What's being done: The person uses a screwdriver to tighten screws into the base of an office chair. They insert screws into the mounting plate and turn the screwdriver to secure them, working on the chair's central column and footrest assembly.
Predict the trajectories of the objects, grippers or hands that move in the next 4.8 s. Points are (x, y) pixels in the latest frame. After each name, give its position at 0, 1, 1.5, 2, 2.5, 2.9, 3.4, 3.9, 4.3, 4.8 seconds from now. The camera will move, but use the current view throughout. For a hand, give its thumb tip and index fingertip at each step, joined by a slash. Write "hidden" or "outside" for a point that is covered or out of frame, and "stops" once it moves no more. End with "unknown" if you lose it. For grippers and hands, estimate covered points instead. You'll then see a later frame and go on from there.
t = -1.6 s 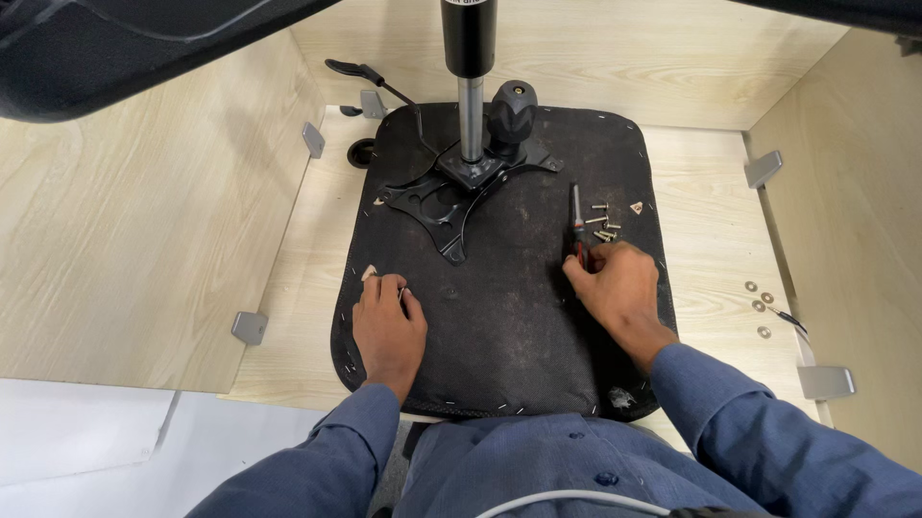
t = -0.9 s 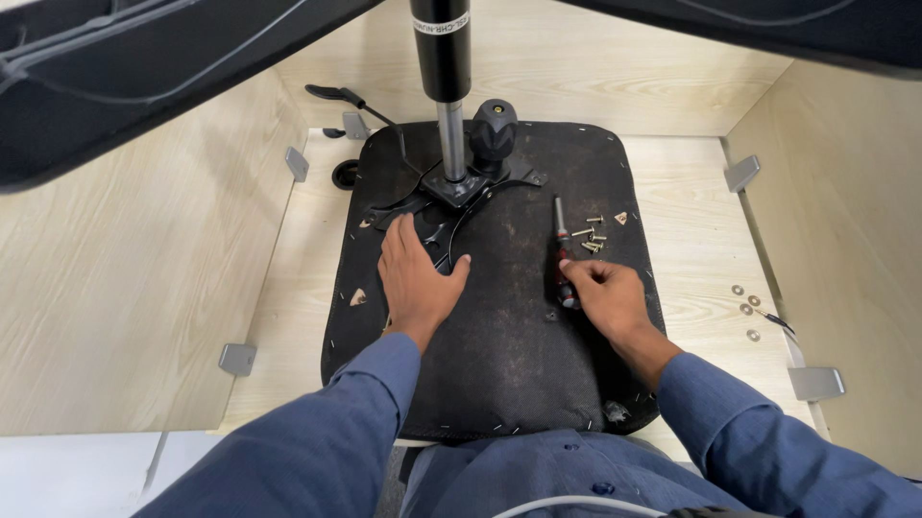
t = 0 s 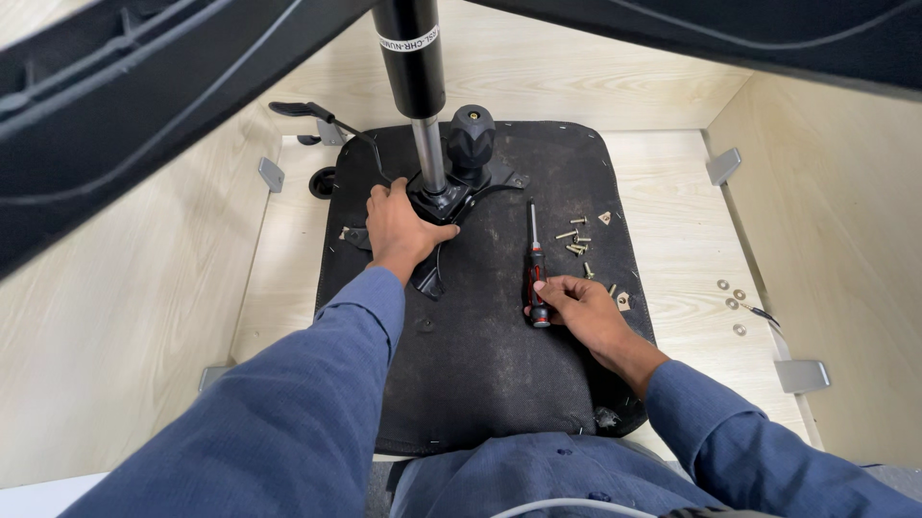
red and black screwdriver: (534, 268) (528, 282) (531, 286) (522, 315) (525, 286) (547, 264) (542, 271) (540, 269) (541, 269) (549, 269)
chair base with column and mounting plate: (425, 127) (435, 148) (414, 128) (458, 160) (477, 158) (502, 156) (495, 163) (500, 166) (501, 164) (516, 160)
left hand: (456, 233)/(400, 181) (460, 280)/(404, 215) (475, 287)/(429, 225) (474, 293)/(429, 229) (457, 282)/(441, 230) (420, 283)/(436, 266) (426, 311)/(426, 305) (425, 313)/(429, 305) (428, 312)/(430, 303) (413, 285)/(422, 278)
right hand: (540, 285)/(533, 294) (527, 299)/(521, 309) (531, 304)/(528, 314) (519, 314)/(519, 325) (522, 305)/(522, 311) (536, 306)/(545, 302) (512, 295)/(546, 284) (517, 294)/(539, 289) (520, 294)/(545, 296) (525, 294)/(553, 291)

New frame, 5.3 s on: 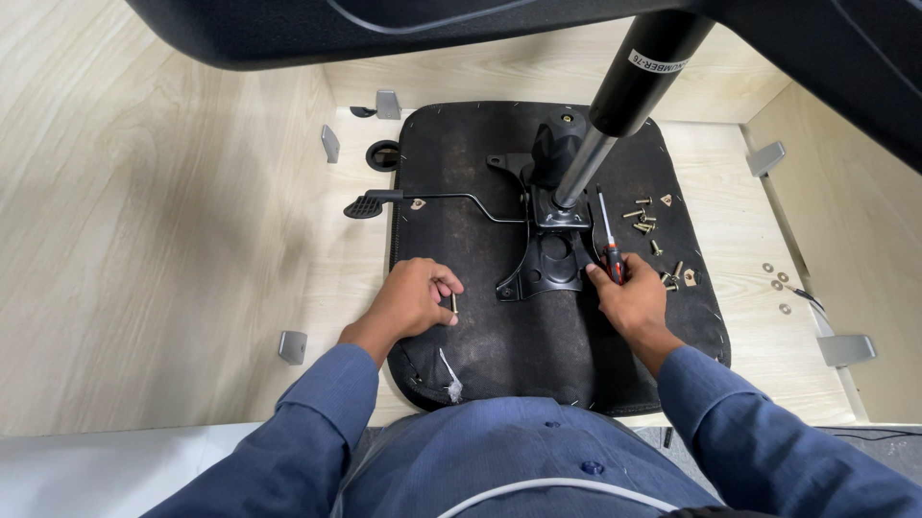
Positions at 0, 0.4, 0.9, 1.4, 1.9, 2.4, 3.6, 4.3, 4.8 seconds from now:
red and black screwdriver: (612, 252) (643, 249) (673, 256) (607, 239) (531, 262) (529, 263) (539, 243) (545, 253) (533, 266)
brass screw: (454, 302) (462, 286) (469, 280) (488, 285) (507, 290) (498, 291) (508, 291) stops
left hand: (456, 325)/(460, 293) (461, 296)/(468, 285) (481, 289)/(483, 277) (508, 321)/(500, 284) (504, 310)/(502, 284) (500, 305)/(493, 289) (511, 292)/(508, 288) (510, 303)/(505, 290) (508, 303)/(505, 290)
right hand: (591, 270)/(606, 273) (627, 265)/(643, 269) (657, 272)/(669, 275) (585, 256)/(588, 252) (515, 295)/(517, 286) (516, 299)/(517, 284) (546, 270)/(555, 249) (559, 251)/(569, 236) (549, 261)/(551, 249)

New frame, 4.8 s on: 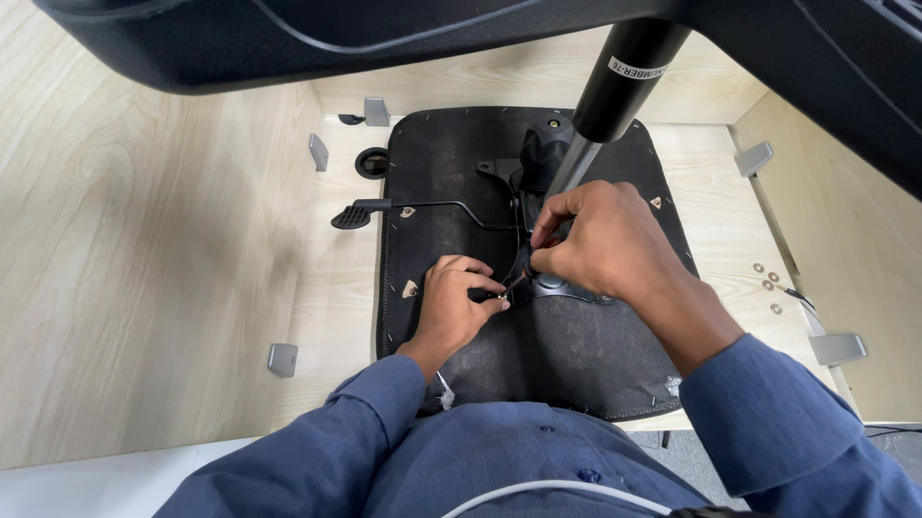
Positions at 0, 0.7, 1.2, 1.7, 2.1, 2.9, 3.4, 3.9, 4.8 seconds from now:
red and black screwdriver: (527, 269) (528, 246) (527, 234) (528, 253) (517, 238) (517, 238) (523, 228) stops
right hand: (543, 264)/(546, 251) (527, 267)/(532, 237) (505, 248)/(510, 202) (518, 248)/(543, 227) (511, 255)/(503, 217) (505, 256)/(520, 230) (519, 245)/(513, 212) (503, 238)/(538, 223) (503, 241)/(535, 237)

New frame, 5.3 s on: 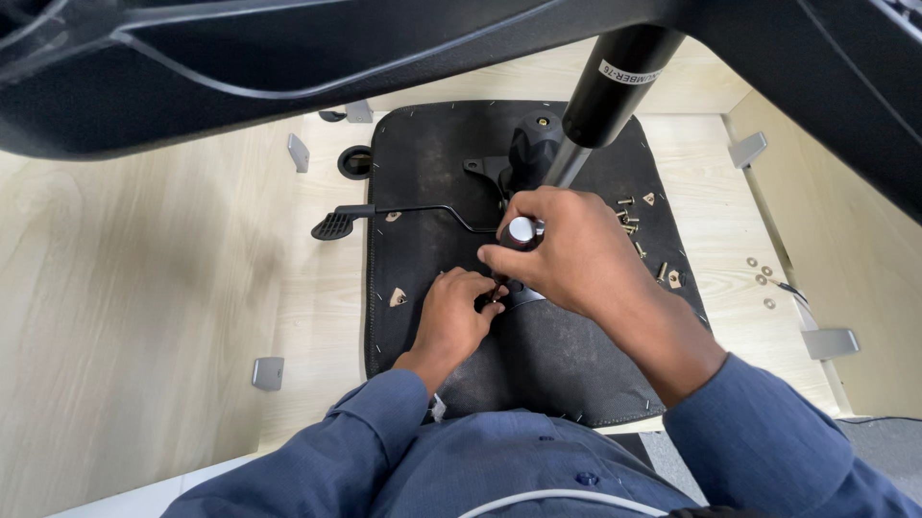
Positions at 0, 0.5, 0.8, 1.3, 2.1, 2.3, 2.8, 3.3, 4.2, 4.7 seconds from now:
left hand: (503, 305)/(499, 295) (503, 310)/(497, 298) (498, 308)/(498, 297) (497, 308)/(498, 293) (501, 314)/(494, 300) (497, 309)/(492, 300) (509, 299)/(500, 281) (512, 290)/(506, 280) (533, 273)/(513, 255) (533, 270)/(516, 244)
right hand: (497, 262)/(521, 246) (500, 269)/(533, 246) (496, 265)/(536, 250) (489, 265)/(526, 243) (493, 268)/(533, 249) (485, 263)/(531, 228) (497, 255)/(526, 236) (512, 252)/(526, 222) (499, 240)/(542, 238) (496, 247)/(514, 224)

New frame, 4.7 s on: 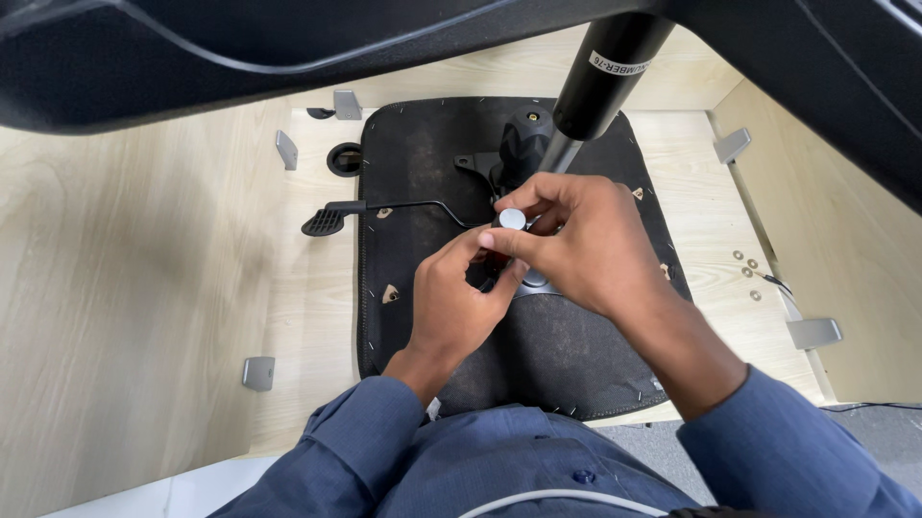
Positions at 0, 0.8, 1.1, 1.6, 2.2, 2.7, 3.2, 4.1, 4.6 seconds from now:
red and black screwdriver: (506, 233) (500, 232) (500, 238) (505, 238) (505, 237) (497, 238) (501, 240) (512, 245) (506, 253)
left hand: (526, 262)/(508, 236) (519, 256)/(503, 226) (522, 257)/(504, 230) (524, 259)/(506, 226) (522, 267)/(506, 229) (519, 270)/(500, 233) (512, 281)/(497, 247) (479, 314)/(481, 289) (486, 309)/(480, 293)
right hand: (489, 239)/(506, 216) (490, 234)/(507, 205) (488, 232)/(513, 221) (492, 233)/(515, 216) (486, 248)/(512, 229) (488, 252)/(507, 234) (485, 253)/(501, 225) (494, 240)/(515, 229) (498, 254)/(528, 242)

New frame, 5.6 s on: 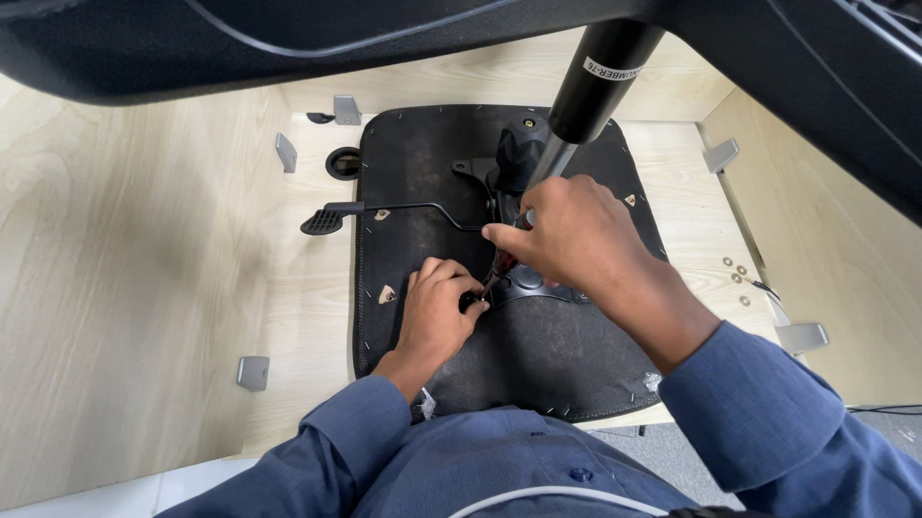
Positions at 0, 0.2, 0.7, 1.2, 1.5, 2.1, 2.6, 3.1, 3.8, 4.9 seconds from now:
red and black screwdriver: (509, 252) (520, 240) (511, 251) (512, 240) (515, 237) (518, 258) (514, 249) (527, 237) (515, 239) (507, 247)
right hand: (493, 234)/(533, 247) (513, 263)/(515, 223) (501, 248)/(541, 251) (501, 247)/(537, 224) (485, 263)/(515, 217) (497, 221)/(532, 254) (517, 274)/(511, 241) (509, 250)/(521, 208) (486, 257)/(516, 224) (511, 267)/(499, 238)

